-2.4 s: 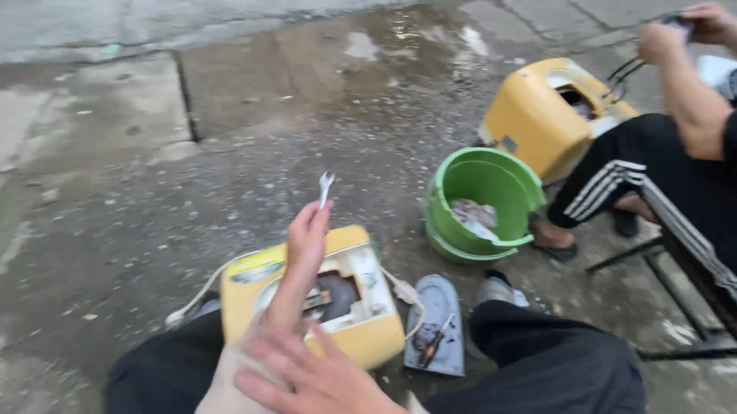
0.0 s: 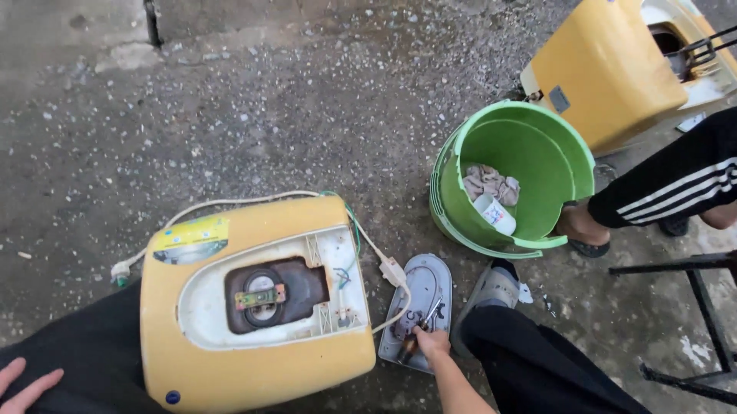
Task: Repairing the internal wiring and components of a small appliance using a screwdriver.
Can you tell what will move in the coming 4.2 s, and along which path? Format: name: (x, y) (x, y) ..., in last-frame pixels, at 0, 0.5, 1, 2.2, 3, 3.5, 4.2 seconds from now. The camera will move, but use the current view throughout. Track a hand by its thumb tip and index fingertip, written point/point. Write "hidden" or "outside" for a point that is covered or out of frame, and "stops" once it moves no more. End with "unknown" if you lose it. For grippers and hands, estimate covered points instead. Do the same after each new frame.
small silver wrench: (433, 313) hidden hidden (423, 326) (423, 326) hidden hidden
dark-handled screwdriver: (413, 339) (445, 306) (367, 400) outside outside (251, 329) (248, 344)
small black clamp with screw: (441, 310) (441, 310) (441, 310) (441, 310) (401, 271) (300, 343) (291, 369)
right hand: (415, 328)/(424, 339) (436, 301)/(430, 308) (386, 371)/(368, 364) (426, 318)/(428, 321) (386, 282)/(386, 266) (308, 361)/(302, 341) (301, 384)/(304, 372)

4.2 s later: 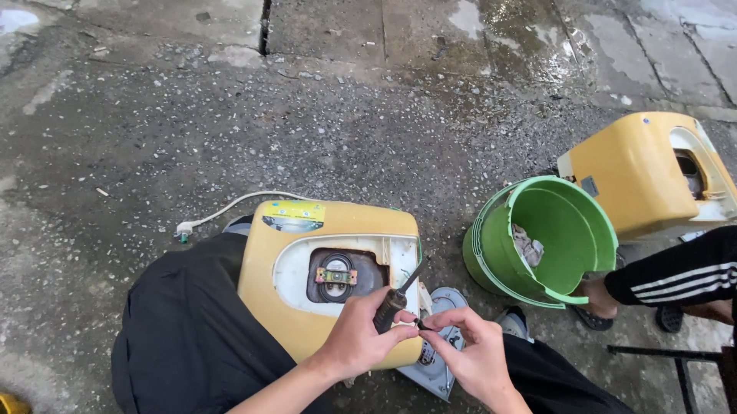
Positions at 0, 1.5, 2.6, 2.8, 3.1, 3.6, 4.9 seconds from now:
dark-handled screwdriver: (398, 297) (390, 274) (389, 270) (394, 273) (397, 279) stops
small black clamp with screw: (420, 324) (411, 315) (418, 310) (421, 309) (419, 308) stops
left hand: (411, 331)/(408, 314) (406, 303)/(405, 306) (400, 298)/(399, 316) (406, 304)/(404, 311) (409, 308)/(411, 314) (410, 312)/(410, 313) (405, 304)/(406, 321)
right hand: (426, 337)/(434, 328) (417, 326)/(414, 312) (423, 323)/(420, 307) (429, 316)/(419, 302) (426, 316)/(417, 302) (421, 325)/(418, 311) (418, 324)/(416, 312)

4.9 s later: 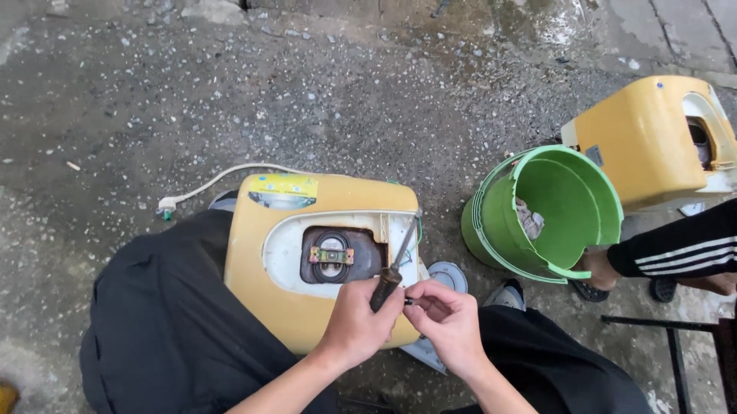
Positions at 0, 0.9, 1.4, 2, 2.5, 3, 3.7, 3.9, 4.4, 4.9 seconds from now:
dark-handled screwdriver: (393, 270) (409, 300) (429, 320) (412, 286) (388, 266) (394, 257) (382, 251) (381, 251) (380, 246) (383, 255)
small black clamp with screw: (409, 301) (420, 297) (424, 299) (420, 297) (403, 292) stops
left hand: (399, 294)/(399, 311) (405, 315)/(410, 300) (410, 330)/(429, 287) (405, 304)/(398, 298) (388, 281)/(385, 281) (389, 280)/(384, 281) (371, 275)/(365, 246) (369, 277)/(365, 248) (367, 275)/(363, 243) (364, 279)/(366, 250)
right hand: (411, 312)/(409, 299) (419, 308)/(416, 295) (424, 311)/(419, 295) (426, 309)/(420, 295) (415, 293)/(410, 289) (408, 294)/(408, 288) (412, 299)/(401, 289) stops

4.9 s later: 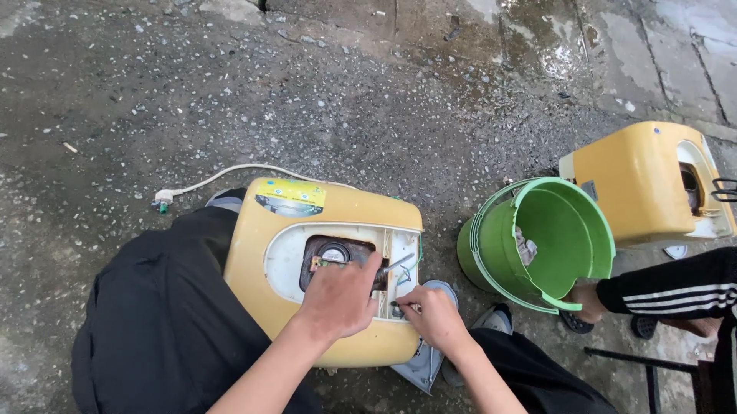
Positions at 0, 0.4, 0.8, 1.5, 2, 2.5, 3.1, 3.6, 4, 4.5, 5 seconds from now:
dark-handled screwdriver: (385, 271) (383, 274) (426, 283) (405, 298) (415, 306) (431, 318) (431, 316) (437, 297) (439, 308) (443, 310) (434, 304)
left hand: (364, 294)/(368, 265) (365, 296)/(375, 266) (412, 300)/(416, 269) (422, 310)/(415, 286) (427, 319)/(426, 299) (438, 329)/(444, 310) (440, 330)/(441, 309) (443, 313)/(435, 282) (420, 319)/(431, 291) (383, 308)/(383, 310) (386, 302)/(392, 300)
right hand: (410, 312)/(402, 305) (409, 323)/(400, 309) (411, 324)/(398, 307) (410, 328)/(402, 311) (414, 328)/(403, 310) (420, 330)/(403, 310) (417, 331)/(411, 316) (455, 327)/(445, 274) (457, 324)/(449, 298) (453, 320)/(457, 289) (439, 311)/(458, 276)

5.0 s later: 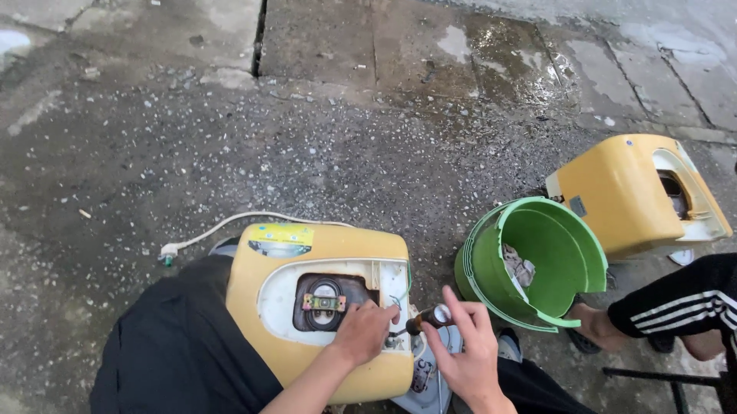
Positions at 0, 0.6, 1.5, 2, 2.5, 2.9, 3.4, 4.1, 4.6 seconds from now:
dark-handled screwdriver: (421, 323) (424, 323) (425, 325) (421, 322) (421, 319) (422, 315) (432, 316) (432, 318) (441, 319)
left hand: (386, 327)/(392, 325) (385, 330)/(390, 333) (382, 328)/(389, 333) (384, 327)/(390, 332) (386, 326)/(391, 331) (383, 325)/(390, 327) (425, 332)/(429, 309) (429, 339)/(437, 307) (423, 335)/(450, 297)
right hand: (428, 329)/(441, 294) (435, 330)/(443, 295) (423, 328)/(431, 299) (440, 324)/(437, 288) (441, 328)/(436, 288) (446, 321)/(448, 288) (430, 331)/(436, 289) (431, 331)/(451, 309) (443, 328)/(452, 305)

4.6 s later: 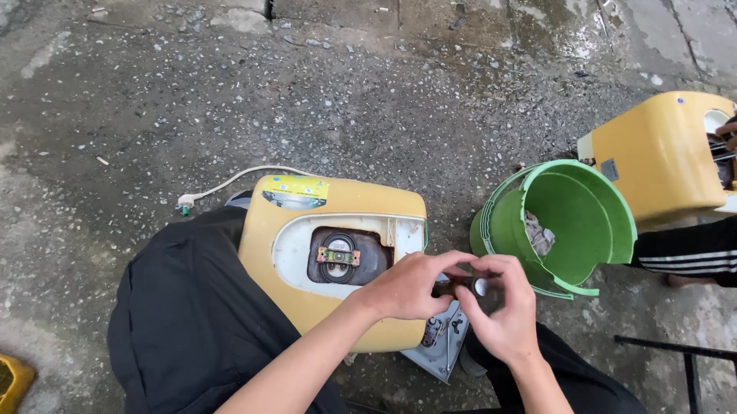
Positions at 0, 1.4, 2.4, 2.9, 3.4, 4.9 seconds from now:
dark-handled screwdriver: (463, 286) (459, 283) (457, 282) (455, 280) (453, 280) (429, 280)
left hand: (444, 302)/(475, 264) (453, 305)/(469, 263) (457, 301)/(469, 266) (450, 298)/(476, 258) (452, 292)/(450, 281) (423, 292)/(438, 267)
right hand: (464, 295)/(475, 273) (456, 288)/(483, 279) (464, 295)/(480, 277) (455, 293)/(471, 271) (444, 279)/(473, 280) (457, 319)/(459, 318)

